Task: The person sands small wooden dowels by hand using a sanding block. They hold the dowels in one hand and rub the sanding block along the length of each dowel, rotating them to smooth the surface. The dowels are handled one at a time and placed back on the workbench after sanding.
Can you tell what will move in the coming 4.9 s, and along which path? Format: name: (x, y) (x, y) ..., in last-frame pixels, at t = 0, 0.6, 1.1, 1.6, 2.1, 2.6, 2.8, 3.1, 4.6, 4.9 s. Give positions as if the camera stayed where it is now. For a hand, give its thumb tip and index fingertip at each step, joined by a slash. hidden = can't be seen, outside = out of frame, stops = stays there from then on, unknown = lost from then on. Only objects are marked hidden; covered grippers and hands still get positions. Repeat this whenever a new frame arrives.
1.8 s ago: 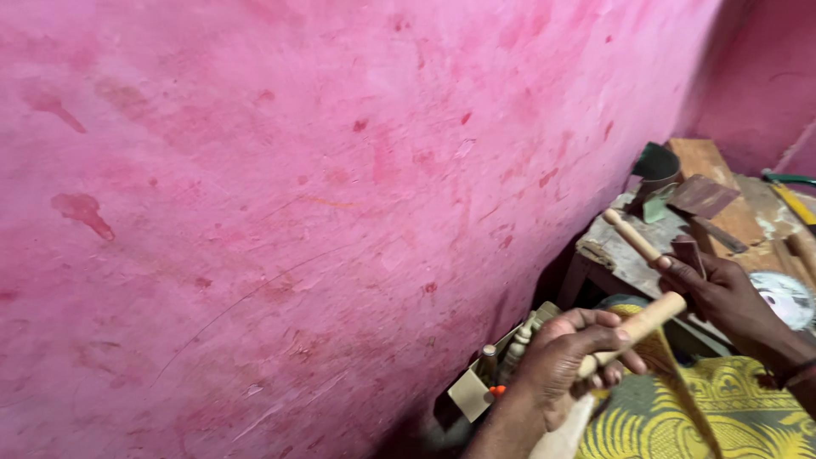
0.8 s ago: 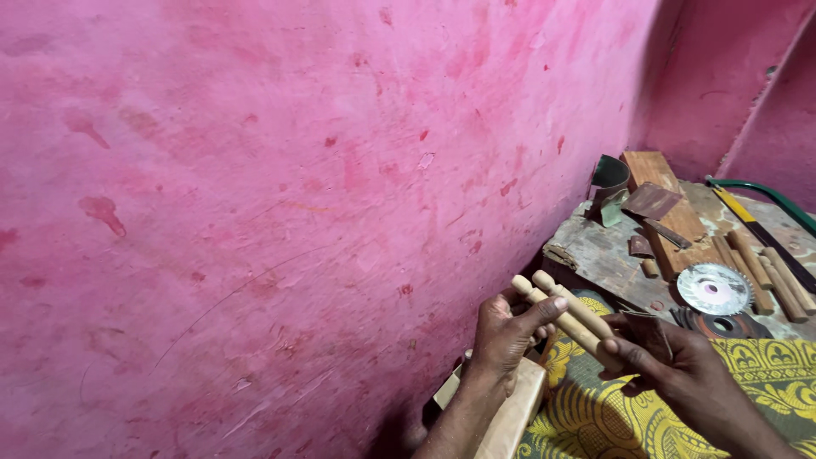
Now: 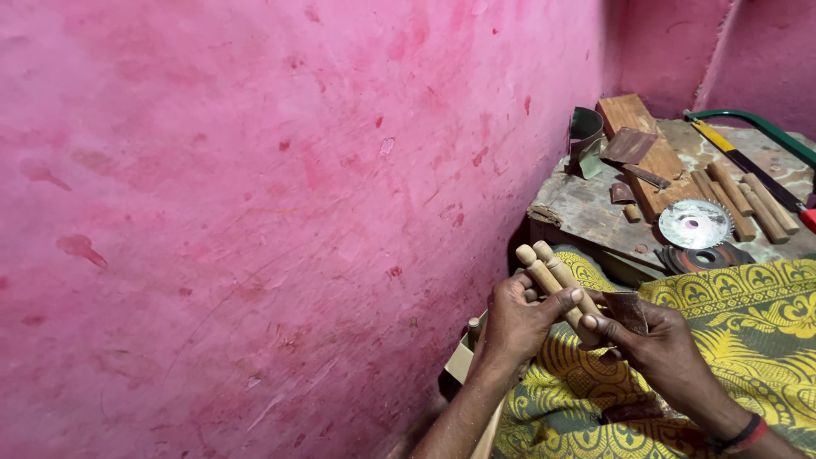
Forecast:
pale wooden dowel with rounded head: (556, 293) (570, 305) (570, 306) (569, 306) (569, 305) (567, 302) (561, 299) stops
left hand: (573, 293)/(565, 280) (591, 303)/(582, 289) (590, 300)/(581, 293) (591, 303)/(582, 296) (588, 302)/(582, 294) (583, 295)/(579, 288) (571, 288)/(570, 285) (566, 283)/(564, 279) (576, 288)/(573, 284) (580, 291)/(570, 283)
right hand: (596, 321)/(586, 300) (602, 322)/(591, 301) (603, 323)/(591, 303) (603, 326)/(594, 305) (611, 317)/(596, 310) (617, 317)/(600, 326) (634, 307)/(612, 318) (639, 310)/(619, 320) (604, 323)/(594, 317) (605, 324)/(595, 313)

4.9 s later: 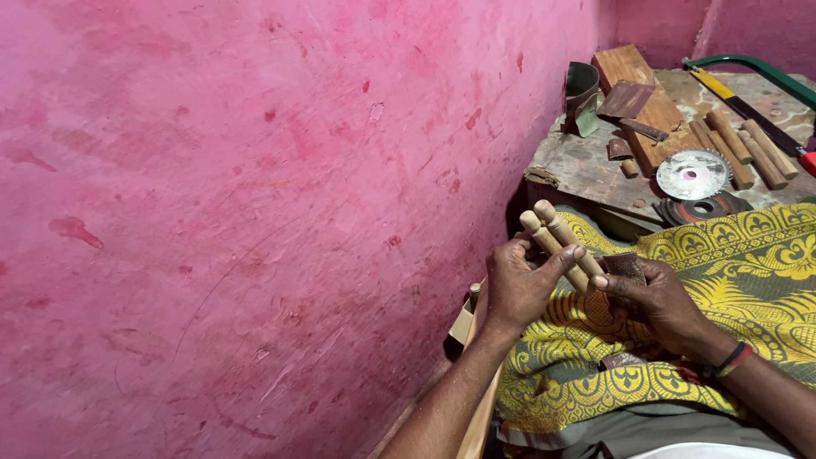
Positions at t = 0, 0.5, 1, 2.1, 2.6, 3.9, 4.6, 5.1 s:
pale wooden dowel with rounded head: (556, 252) (557, 254) (552, 252) (533, 247) (534, 247) (518, 255) (535, 271) (542, 274)
tan wooden dowel with rounded head: (570, 241) (571, 242) (569, 243) (618, 198) (609, 197) (598, 189) stops
flat folded brown sandpaper strip: (621, 268) (623, 271) (618, 273) (648, 209) (640, 210) (517, 278) (525, 284) (539, 237)
left hand: (576, 249)/(566, 243) (577, 252)/(567, 243) (566, 238)/(565, 238) (525, 216)/(535, 230) (527, 216)/(539, 227) (508, 221)/(522, 194) (533, 220)/(556, 199) (537, 232)/(560, 214)
right hand: (604, 282)/(593, 271) (600, 284)/(591, 270) (605, 281)/(599, 296) (624, 212)/(622, 223) (619, 207)/(615, 211) (533, 291)/(522, 274) (543, 293)/(528, 271) (551, 257)/(542, 239)

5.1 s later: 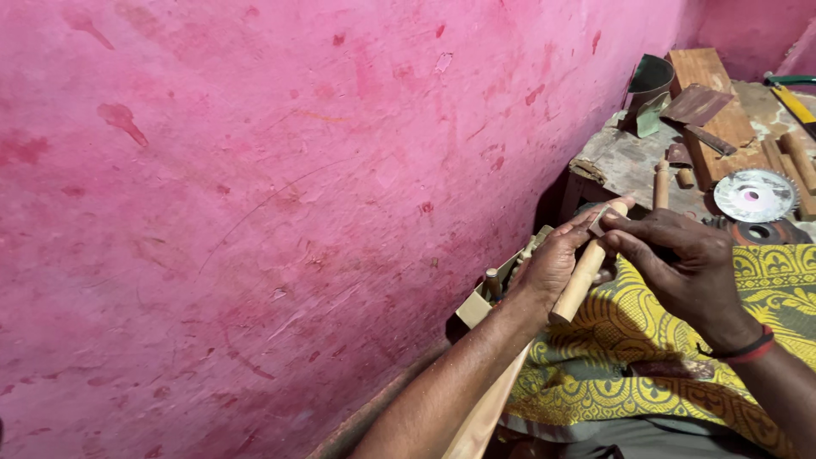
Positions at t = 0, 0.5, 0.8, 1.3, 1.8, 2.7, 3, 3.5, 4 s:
pale wooden dowel with rounded head: (588, 264) (584, 258) (582, 261) (573, 252) (576, 259) (585, 261) (593, 262) (594, 278) (574, 260)
flat folded brown sandpaper strip: (603, 222) (579, 275) (591, 258) (572, 262) (592, 228) (618, 232) (632, 229) (616, 231) (597, 226)
left hand: (593, 219)/(621, 205) (587, 213)/(616, 192) (589, 213)/(615, 194) (580, 206)/(605, 187) (583, 212)/(605, 191) (591, 214)/(612, 194) (598, 213)/(623, 194) (617, 220)/(629, 216) (564, 192)/(586, 188)
right hand: (611, 245)/(606, 224) (593, 286)/(583, 262) (595, 273)/(591, 257) (586, 286)/(576, 260) (599, 254)/(591, 230) (636, 241)/(632, 204) (647, 236)/(649, 194) (639, 243)/(626, 221) (622, 247)/(615, 222)

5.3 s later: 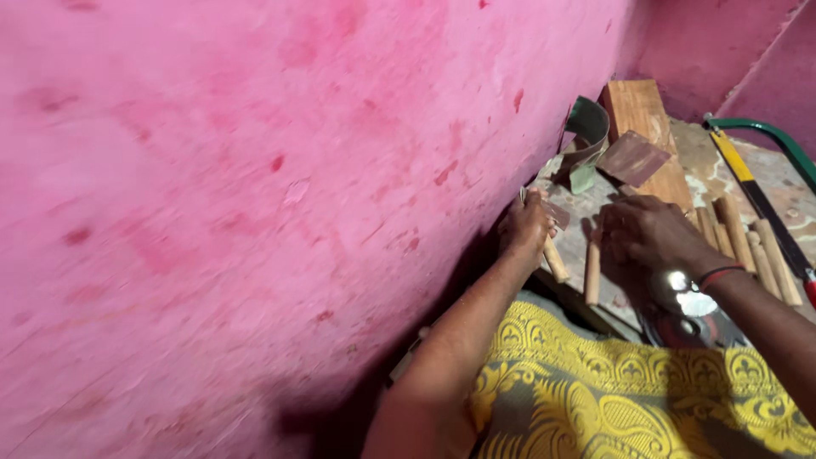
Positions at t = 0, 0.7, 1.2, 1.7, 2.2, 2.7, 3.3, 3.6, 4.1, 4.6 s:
pale wooden dowel with rounded head: (547, 246) (544, 260) (549, 254) (537, 257) (523, 277) (521, 307) outside outside outside outside
flat folded brown sandpaper strip: (552, 214) (549, 219) (556, 213) (541, 207) (554, 240) (530, 297) outside stops
curled brown sandpaper with green backing: hidden hidden (613, 217) (621, 230) (621, 252) (640, 250) (356, 417) outside outside outside
left hand: (534, 189)/(541, 194) (542, 207)/(545, 211) (545, 200)/(535, 209) (525, 196)/(525, 212) (542, 221)/(532, 247) (589, 246)/(584, 233) (418, 354)/(438, 361) (374, 403)/(394, 379) outside outside
right hand: (624, 243)/(604, 206) (585, 244)/(570, 211) (613, 239)/(618, 211) (630, 246)/(614, 228) (638, 248)/(606, 248) (632, 254)/(612, 253) (533, 433)/(509, 424) outside outside outside

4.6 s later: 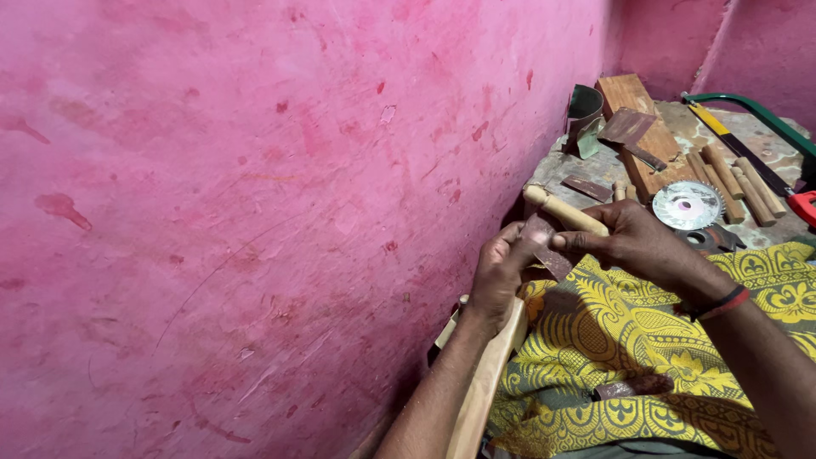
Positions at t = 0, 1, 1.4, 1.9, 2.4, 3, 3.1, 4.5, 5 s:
pale wooden dowel with rounded head: (570, 215) (526, 226) (507, 240) (502, 264) (504, 259) (505, 267) stops
curled brown sandpaper with green backing: (546, 246) (524, 214) (508, 232) (490, 259) (494, 255) (492, 263) stops
left hand: (541, 234)/(552, 232) (498, 229)/(507, 205) (485, 222)/(508, 223) (441, 210)/(477, 250) (461, 215)/(472, 214) (441, 220)/(475, 226) (442, 224)/(470, 224) (437, 219)/(480, 226) (430, 226)/(477, 226)
right hand: (562, 244)/(563, 249) (548, 254)/(546, 224) (529, 271)/(538, 244) (533, 275)/(536, 306) (528, 286)/(533, 276) (524, 285)/(543, 285) (522, 289)/(540, 283) (522, 290)/(524, 273) (519, 289)/(522, 285)

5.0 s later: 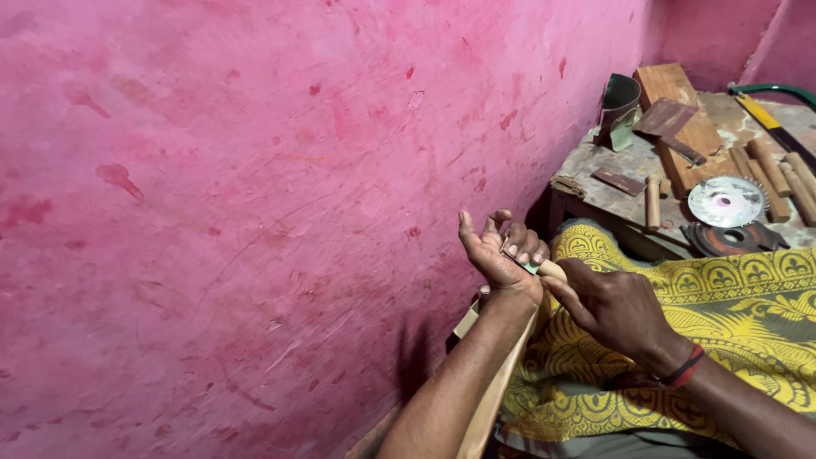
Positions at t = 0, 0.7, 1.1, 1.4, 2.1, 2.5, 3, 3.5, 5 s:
pale wooden dowel with rounded head: (534, 261) (533, 266) (533, 264) (527, 250) (562, 231) (580, 217) (564, 227) (563, 205) (594, 228)
curled brown sandpaper with green backing: (519, 259) (513, 262) (513, 261) (519, 245) (568, 198) (584, 193) (564, 190) (555, 190) (579, 209)
left hand: (457, 215)/(504, 219) (452, 212)/(510, 219) (448, 211)/(505, 222) (456, 208)/(505, 213) (533, 207)/(544, 196) (560, 211)/(568, 178) (537, 194)/(552, 172) (538, 181)/(554, 183) (565, 195)/(578, 207)
right hand: (543, 285)/(546, 281) (545, 285)/(549, 281) (545, 284)/(548, 282) (547, 277)/(551, 249) (571, 237)/(558, 250) (595, 218)/(581, 240) (573, 235)/(557, 248) (568, 230)/(582, 229) (598, 247)/(591, 247)

